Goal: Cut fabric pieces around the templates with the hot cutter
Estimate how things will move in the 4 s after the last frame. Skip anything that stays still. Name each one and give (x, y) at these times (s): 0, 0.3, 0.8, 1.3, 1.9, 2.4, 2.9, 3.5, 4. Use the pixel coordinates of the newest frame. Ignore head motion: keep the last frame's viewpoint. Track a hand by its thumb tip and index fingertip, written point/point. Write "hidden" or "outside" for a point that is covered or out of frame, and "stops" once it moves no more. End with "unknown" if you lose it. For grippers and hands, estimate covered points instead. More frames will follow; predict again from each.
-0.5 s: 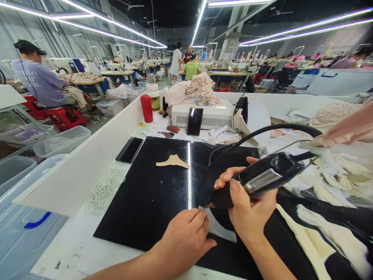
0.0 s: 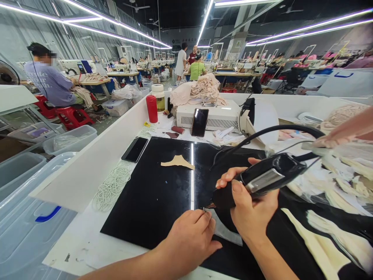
black handheld hot cutter: (259, 179) (296, 191) (346, 224) (352, 227) (333, 223) (345, 231) (365, 236) (278, 205) (249, 196)
translucent grey fabric piece: (219, 226) (218, 224) (215, 224) (221, 226) (206, 214) (207, 213) (210, 221) (205, 218) (198, 223)
left hand: (223, 248)/(213, 224) (221, 245)/(215, 223) (218, 241)/(216, 225) (230, 245)/(229, 234) (236, 252)/(235, 239) (234, 251)/(235, 238) (193, 229)/(199, 217) (183, 222)/(186, 222) (185, 225)/(186, 221)
right hand: (231, 178)/(251, 161) (247, 191)/(283, 166) (281, 217)/(324, 194) (289, 216)/(334, 198) (279, 215)/(313, 211) (288, 220)/(320, 203) (297, 223)/(334, 197) (236, 206)/(263, 179) (214, 199)/(240, 172)

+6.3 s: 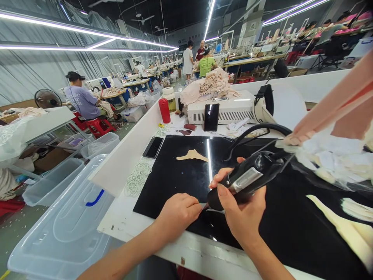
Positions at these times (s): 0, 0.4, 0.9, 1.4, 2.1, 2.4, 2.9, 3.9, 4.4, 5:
black handheld hot cutter: (245, 178) (245, 177) (244, 177) (244, 177) (244, 171) (238, 170) (241, 170) (243, 172) (247, 172) (288, 177)
translucent grey fabric piece: (206, 207) (206, 207) (208, 207) (207, 208) (212, 208) (212, 208) (213, 208) (212, 208) (217, 208) (225, 213)
left hand: (201, 210)/(199, 213) (199, 209)/(199, 210) (200, 208)/(200, 209) (201, 208)/(198, 212) (199, 210)/(201, 208) (203, 213)/(201, 208) (203, 216)/(203, 209) (194, 210)/(197, 205) (197, 213)/(201, 207) (217, 222)/(229, 201)
right hand: (216, 182)/(236, 166) (216, 182)/(235, 169) (215, 181)/(235, 166) (215, 182)/(236, 168) (214, 176)/(234, 165) (210, 175)/(227, 168) (213, 175)/(233, 162) (215, 177)/(238, 156) (217, 177)/(242, 155) (247, 179)/(268, 160)

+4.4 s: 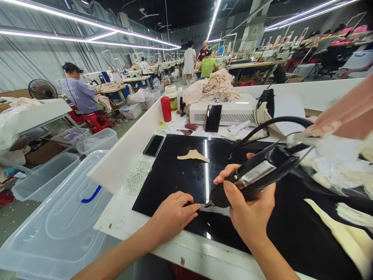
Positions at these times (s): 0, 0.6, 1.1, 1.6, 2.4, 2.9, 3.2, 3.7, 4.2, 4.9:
black handheld hot cutter: (254, 174) (295, 181) (279, 178) (274, 177) (275, 185) (268, 193) (286, 188) (316, 182) (294, 174) (264, 179)
translucent grey fabric piece: (217, 209) (225, 214) (226, 216) (225, 215) (223, 217) (218, 218) (222, 212) (217, 200) (204, 202) (203, 202)
left hand: (196, 214)/(201, 207) (216, 223)/(229, 203) (214, 229)/(230, 205) (214, 232)/(229, 206) (213, 234)/(229, 205) (213, 235)/(229, 203) (212, 230)/(220, 211) (198, 183)/(200, 186) (207, 196)/(213, 193) (199, 229)/(218, 206)
right hand: (221, 179)/(249, 157) (252, 181)/(273, 163) (243, 179)/(265, 162) (240, 176)/(259, 161) (240, 183)/(258, 168) (234, 191)/(250, 175) (250, 184)/(268, 168) (270, 178)/(293, 165) (254, 173)/(277, 161) (229, 180)/(249, 167)

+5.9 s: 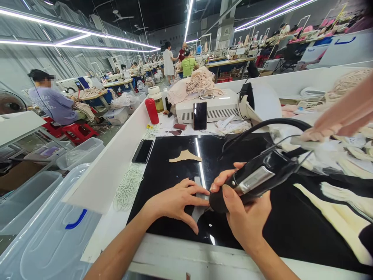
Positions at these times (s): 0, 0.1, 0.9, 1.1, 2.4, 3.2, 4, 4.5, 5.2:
black handheld hot cutter: (252, 179) (249, 178) (231, 193) (230, 193) (251, 184) (255, 196) (259, 185) (250, 194) (244, 202)
translucent grey fabric piece: (199, 208) (200, 207) (197, 212) (197, 212) (212, 217) (213, 216) (217, 204) (215, 205) (211, 209)
left hand: (201, 236)/(213, 210) (201, 236)/(213, 211) (199, 236)/(214, 212) (199, 236)/(214, 210) (209, 224)/(217, 214) (208, 223)/(217, 213) (211, 231)/(224, 217) (211, 231)/(224, 217) (211, 232)/(220, 219)
right hand: (221, 182)/(237, 168) (220, 181)/(236, 167) (215, 195)/(227, 176) (214, 195)/(226, 178) (236, 184)/(250, 166) (241, 194)/(255, 177) (242, 184)/(258, 168) (236, 190)/(250, 172) (230, 194)/(244, 176)

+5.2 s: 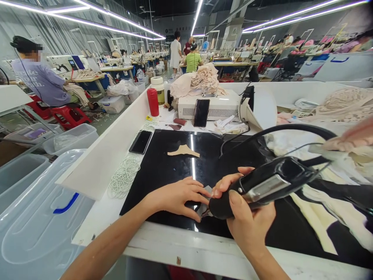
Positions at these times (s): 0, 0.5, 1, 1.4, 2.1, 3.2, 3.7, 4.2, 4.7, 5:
black handheld hot cutter: (262, 186) (331, 173) (323, 174) (333, 175) (356, 175) hidden hidden hidden hidden hidden
translucent grey fabric piece: (205, 201) (211, 202) (209, 200) (211, 199) (214, 200) (205, 201) (194, 179) stops
left hand: (202, 221)/(212, 210) (209, 221)/(217, 205) (207, 219)/(217, 207) (207, 218)/(217, 208) (207, 218)/(218, 208) (201, 193)/(201, 194) (192, 172)/(190, 171) (190, 168)/(189, 164) stops
right hand: (228, 186)/(243, 171) (257, 174)/(277, 162) (243, 175)/(264, 164) (254, 174)/(277, 164) (268, 172)/(289, 163) (242, 187)/(241, 178) (211, 177)/(210, 182) (214, 179)/(209, 183) (211, 183)/(207, 180) (206, 182)/(202, 179)

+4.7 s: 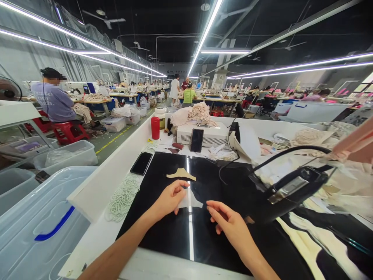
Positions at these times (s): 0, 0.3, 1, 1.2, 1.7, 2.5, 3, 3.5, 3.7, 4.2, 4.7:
translucent grey fabric piece: (190, 201) (190, 202) (195, 215) (189, 212) (198, 225) (199, 227) (204, 230) (205, 232) (205, 231) (205, 232) (204, 228)
left hand: (188, 191)/(189, 188) (188, 192)/(190, 188) (192, 205)/(199, 204) (206, 223)/(212, 223) (204, 227)/(210, 227) (204, 228)/(211, 228) (204, 228)/(211, 227) (203, 228)/(210, 227) (203, 228)/(210, 227) (202, 227)/(210, 226) (205, 229)/(206, 226)
right hand: (208, 207)/(205, 204) (204, 206)/(200, 203) (210, 224)/(206, 232) (210, 227)/(207, 235) (210, 230)/(206, 238) (211, 231)/(206, 239) (213, 232)/(207, 237) (212, 234)/(208, 241) (212, 234)/(209, 241) (212, 235)/(208, 240) (212, 231)/(214, 245)

